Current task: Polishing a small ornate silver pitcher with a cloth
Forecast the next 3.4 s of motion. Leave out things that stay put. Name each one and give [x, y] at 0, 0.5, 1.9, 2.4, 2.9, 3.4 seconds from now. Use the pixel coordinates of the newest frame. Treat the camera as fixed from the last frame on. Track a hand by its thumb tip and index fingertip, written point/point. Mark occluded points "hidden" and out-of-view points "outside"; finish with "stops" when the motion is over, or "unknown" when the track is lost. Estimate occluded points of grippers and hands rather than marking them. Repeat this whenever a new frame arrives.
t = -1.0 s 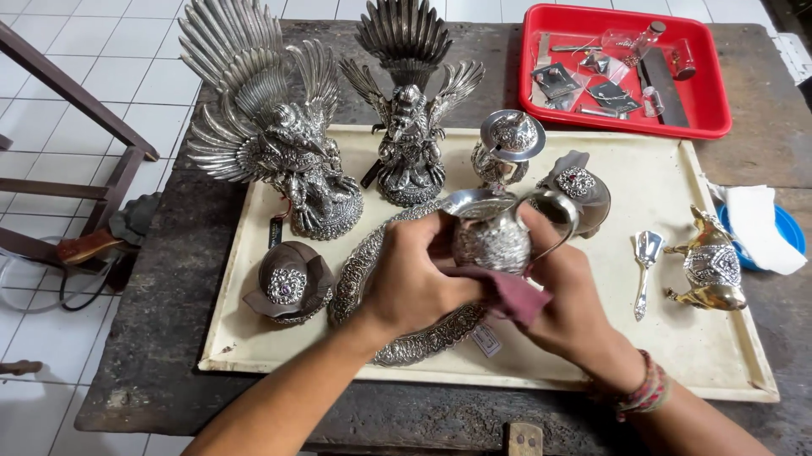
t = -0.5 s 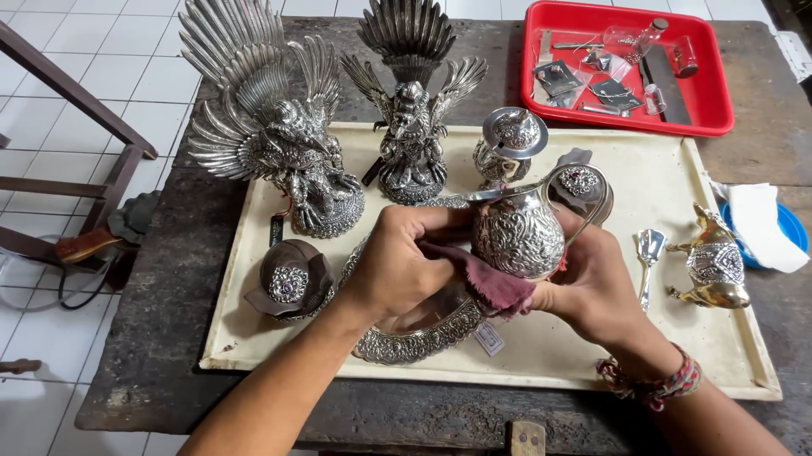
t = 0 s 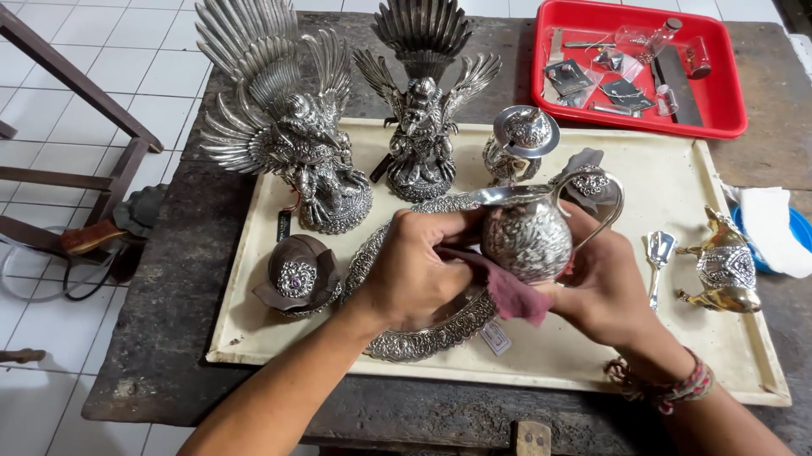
small ornate silver pitcher: [527, 236] [518, 232] [525, 253] [541, 261] [499, 230] [527, 233]
maroon polishing cloth: [510, 290] [514, 289] [505, 263] [500, 279] [519, 254] [523, 293]
left hand: [494, 265]/[508, 253] [497, 271]/[493, 254] [489, 261]/[508, 204] [492, 269]/[506, 232] [498, 244]/[489, 212] [510, 274]/[490, 180]
right hand: [522, 301]/[520, 209] [503, 284]/[515, 203] [556, 257]/[492, 235] [582, 253]/[499, 244] [501, 289]/[541, 162] [568, 264]/[514, 202]

